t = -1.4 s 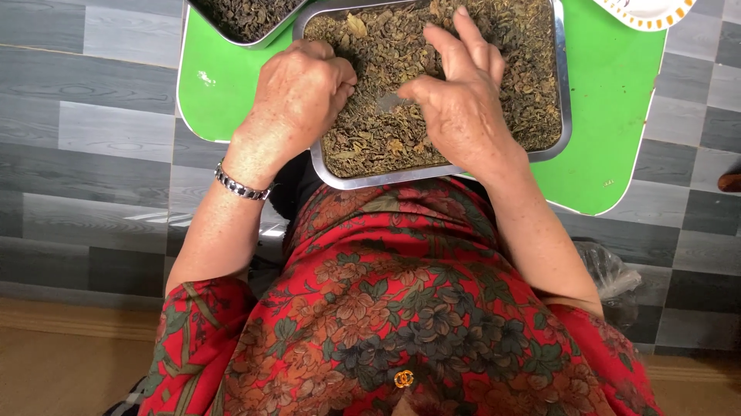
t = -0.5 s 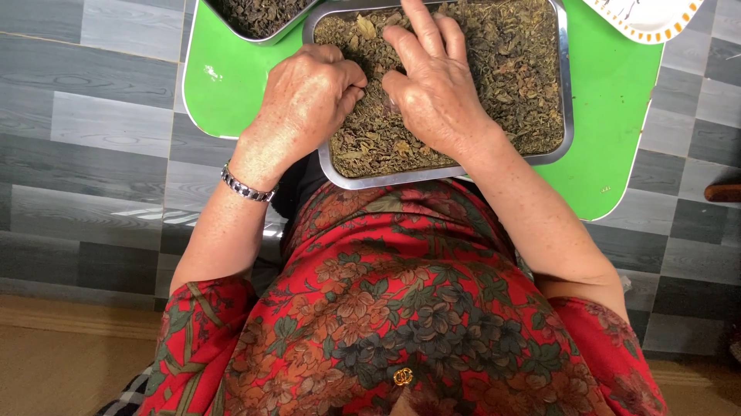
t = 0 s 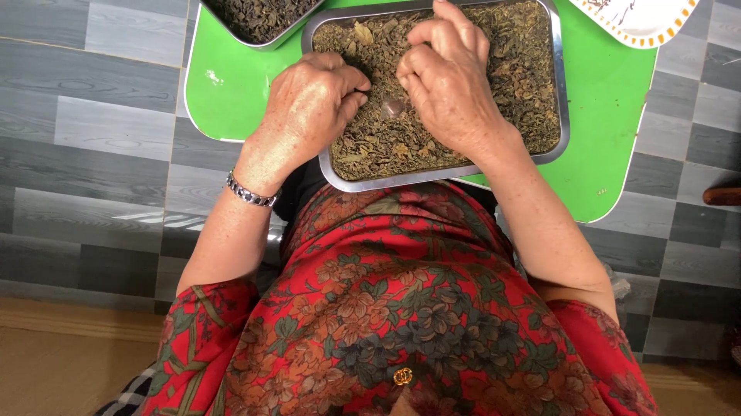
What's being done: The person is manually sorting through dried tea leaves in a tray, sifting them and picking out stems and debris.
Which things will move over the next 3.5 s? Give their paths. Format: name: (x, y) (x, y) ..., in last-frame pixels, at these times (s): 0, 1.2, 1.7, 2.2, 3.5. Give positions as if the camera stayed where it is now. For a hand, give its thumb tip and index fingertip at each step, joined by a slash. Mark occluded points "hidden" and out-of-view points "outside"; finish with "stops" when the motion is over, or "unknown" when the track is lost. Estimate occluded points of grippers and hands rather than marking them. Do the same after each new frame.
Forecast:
left hand: (357, 96)/(364, 83) (383, 93)/(382, 67) (320, 102)/(316, 85) (329, 102)/(320, 84) (330, 96)/(328, 85)

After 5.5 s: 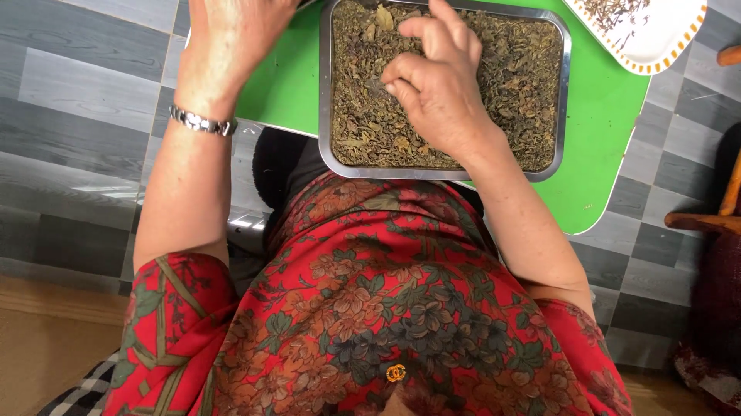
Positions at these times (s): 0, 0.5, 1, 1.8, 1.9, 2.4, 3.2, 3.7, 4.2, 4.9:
right hand: (387, 85)/(390, 85) (382, 83)/(388, 96) (382, 80)/(391, 88) (414, 95)/(419, 97) (414, 96)/(419, 98) (413, 98)/(417, 99) (409, 96)/(413, 98) (392, 87)/(393, 96) (391, 79)/(398, 90) (412, 77)/(412, 77)

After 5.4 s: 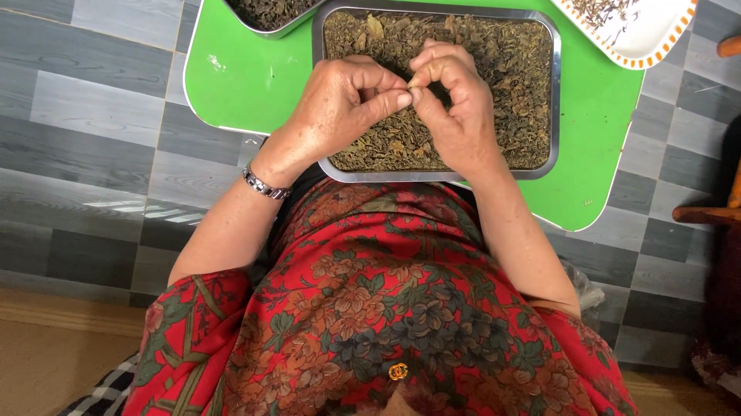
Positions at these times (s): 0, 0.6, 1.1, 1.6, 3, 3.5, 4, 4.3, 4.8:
small dried tea leaf: (410, 89) (359, 36) hidden hidden hidden hidden hidden hidden hidden
dark green dried tea leaf: hidden hidden hidden hidden (381, 30) (348, 23) hidden hidden hidden
left hand: (410, 98)/(405, 97) (353, 31)/(345, 53) (337, 58)/(343, 62) (390, 124)/(391, 97) (376, 48)/(370, 50) (339, 20)/(346, 17) unknown
right hand: (412, 90)/(413, 88) (407, 99)/(402, 90) (418, 119)/(395, 129) (423, 114)/(412, 105) (458, 94)/(453, 98) (435, 123)/(427, 104) (432, 130)/(421, 126) (417, 138)/(393, 135) (424, 88)/(410, 86)

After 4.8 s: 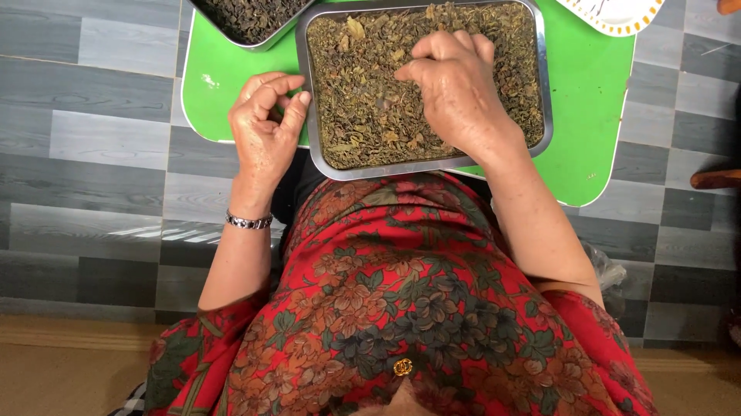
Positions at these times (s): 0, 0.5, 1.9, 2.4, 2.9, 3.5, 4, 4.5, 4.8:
dried tea leaf with stem: hidden hidden hidden (402, 68) (395, 90) (385, 79) (385, 80) stops
left hand: (306, 92)/(301, 81) (311, 93)/(303, 82) (302, 85)/(305, 80) (304, 80)/(306, 75) (389, 97)/(403, 74) (378, 84)/(382, 80) (385, 87)/(382, 86) (383, 94)/(384, 72) (384, 92)/(391, 70)
right hand: (410, 79)/(396, 79) (396, 83)/(391, 88) (401, 84)/(393, 86) (401, 75)/(405, 67) (396, 95)/(394, 93) (399, 84)/(384, 79) (385, 88)/(380, 87) (394, 87)/(382, 88) (388, 88)/(385, 95)

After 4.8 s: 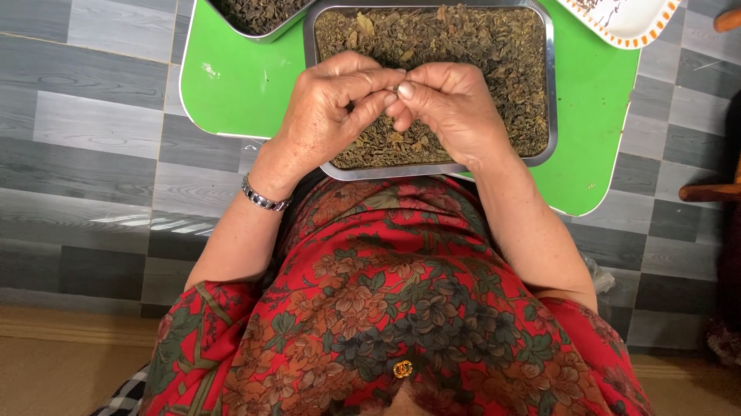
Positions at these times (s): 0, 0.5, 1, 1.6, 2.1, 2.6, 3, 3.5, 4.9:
dried tea leaf with stem: (399, 86) (392, 67) hidden hidden hidden hidden hidden hidden hidden
left hand: (394, 95)/(402, 72) (389, 62)/(382, 61) outside/(224, 13) (290, 32)/(295, 28) (370, 76)/(386, 79) (370, 80)/(378, 74) (386, 92)/(395, 95) (298, 73)/(340, 50) (304, 74)/(321, 67)
right hand: (397, 90)/(393, 97) (403, 82)/(405, 73) (413, 86)/(412, 86) (401, 80)/(402, 88) (421, 74)/(422, 69) (423, 91)/(412, 77) (433, 85)/(426, 82) (417, 87)/(404, 78) (381, 78)/(368, 43)

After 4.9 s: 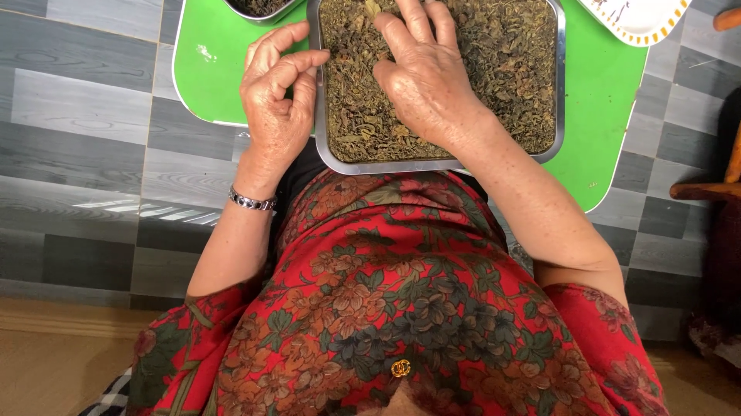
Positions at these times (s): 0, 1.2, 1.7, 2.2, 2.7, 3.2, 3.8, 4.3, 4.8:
left hand: (309, 61)/(327, 53) (308, 69)/(324, 61) (305, 68)/(322, 63) (302, 72)/(319, 64) (306, 70)/(319, 60) (306, 71)/(320, 63) (308, 74)/(322, 65) (309, 73)/(323, 65) (310, 68)/(312, 43)
right hand: (388, 67)/(376, 29) (392, 71)/(396, 82) unknown

